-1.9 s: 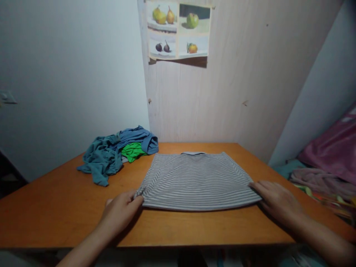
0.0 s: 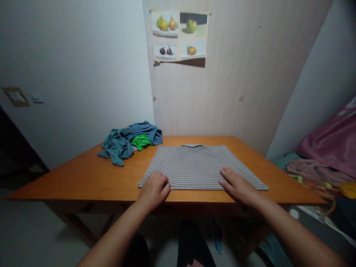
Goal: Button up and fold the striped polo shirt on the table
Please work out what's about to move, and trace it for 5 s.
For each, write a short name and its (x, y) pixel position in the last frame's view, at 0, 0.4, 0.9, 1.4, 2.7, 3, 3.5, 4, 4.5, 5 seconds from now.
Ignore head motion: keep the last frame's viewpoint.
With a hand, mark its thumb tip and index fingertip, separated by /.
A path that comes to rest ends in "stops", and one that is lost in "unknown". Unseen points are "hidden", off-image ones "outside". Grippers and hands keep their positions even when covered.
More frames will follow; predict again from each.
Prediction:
left hand: (169, 184)/(167, 187) (167, 183)/(162, 189) (167, 181)/(162, 188) (167, 182)/(163, 188) (168, 181)/(161, 189) (167, 182)/(159, 189) (166, 184)/(158, 191) (167, 185)/(159, 192) (176, 162)/(176, 164) (170, 163)/(171, 160)
right hand: (221, 181)/(221, 171) (221, 184)/(221, 174) (221, 183)/(221, 173) (221, 183)/(221, 174) (219, 182)/(220, 172) (219, 182)/(220, 172) (219, 183)/(219, 172) (229, 190)/(229, 178) (203, 162)/(203, 160) (189, 157)/(192, 151)

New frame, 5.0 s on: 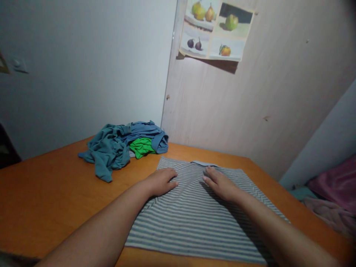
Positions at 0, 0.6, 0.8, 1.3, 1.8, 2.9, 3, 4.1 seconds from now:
left hand: (178, 185)/(178, 179) (175, 182)/(174, 176) (175, 182)/(173, 175) (175, 179)/(174, 174) (173, 183)/(175, 176) (172, 182)/(173, 173) (172, 181)/(173, 173) (166, 177)/(168, 176)
right hand: (203, 181)/(205, 171) (189, 170)/(190, 166) (183, 173)/(186, 167) (175, 175)/(178, 167) (192, 171)/(196, 165) (239, 173)/(238, 171) (240, 176)/(239, 173) (225, 183)/(228, 176)

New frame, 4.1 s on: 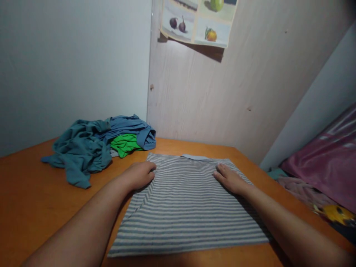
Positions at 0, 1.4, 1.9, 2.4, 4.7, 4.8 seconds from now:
gray and white striped polo shirt: (192, 194) (192, 194) (192, 194) (192, 194) (204, 194) (202, 190)
left hand: (155, 174)/(157, 173) (144, 175)/(147, 174) (156, 169)/(155, 167) (151, 203)/(146, 205) (133, 219)/(133, 227) (139, 194)/(136, 204)
right hand: (214, 173)/(216, 166) (153, 192)/(156, 175) (228, 198)/(222, 186) unknown

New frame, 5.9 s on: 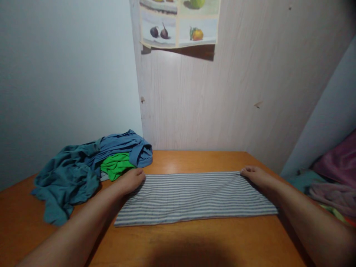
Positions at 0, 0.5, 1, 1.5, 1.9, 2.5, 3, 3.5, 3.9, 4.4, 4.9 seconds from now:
left hand: (144, 177)/(141, 180) (146, 176)/(140, 181) (142, 172)/(140, 173) (167, 195)/(167, 179) (168, 195)/(166, 178) (169, 195)/(168, 179) (171, 195)/(169, 179) unknown

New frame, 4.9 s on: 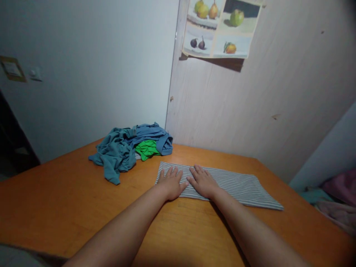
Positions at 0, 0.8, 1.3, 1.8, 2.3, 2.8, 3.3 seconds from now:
right hand: (187, 179)/(190, 169) (221, 184)/(225, 176) (238, 187)/(244, 181) (243, 178)/(248, 175) (237, 177)/(244, 174) (225, 175)/(230, 170) (206, 175)/(210, 167)

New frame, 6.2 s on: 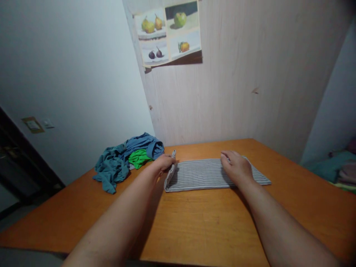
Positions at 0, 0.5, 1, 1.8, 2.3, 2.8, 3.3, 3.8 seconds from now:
left hand: (177, 163)/(175, 163) (189, 165)/(187, 167) (190, 168)/(189, 168) (184, 160)/(186, 160) (193, 169)/(192, 164) (193, 169)/(189, 169) (192, 164)/(189, 169) (190, 163)/(191, 165)

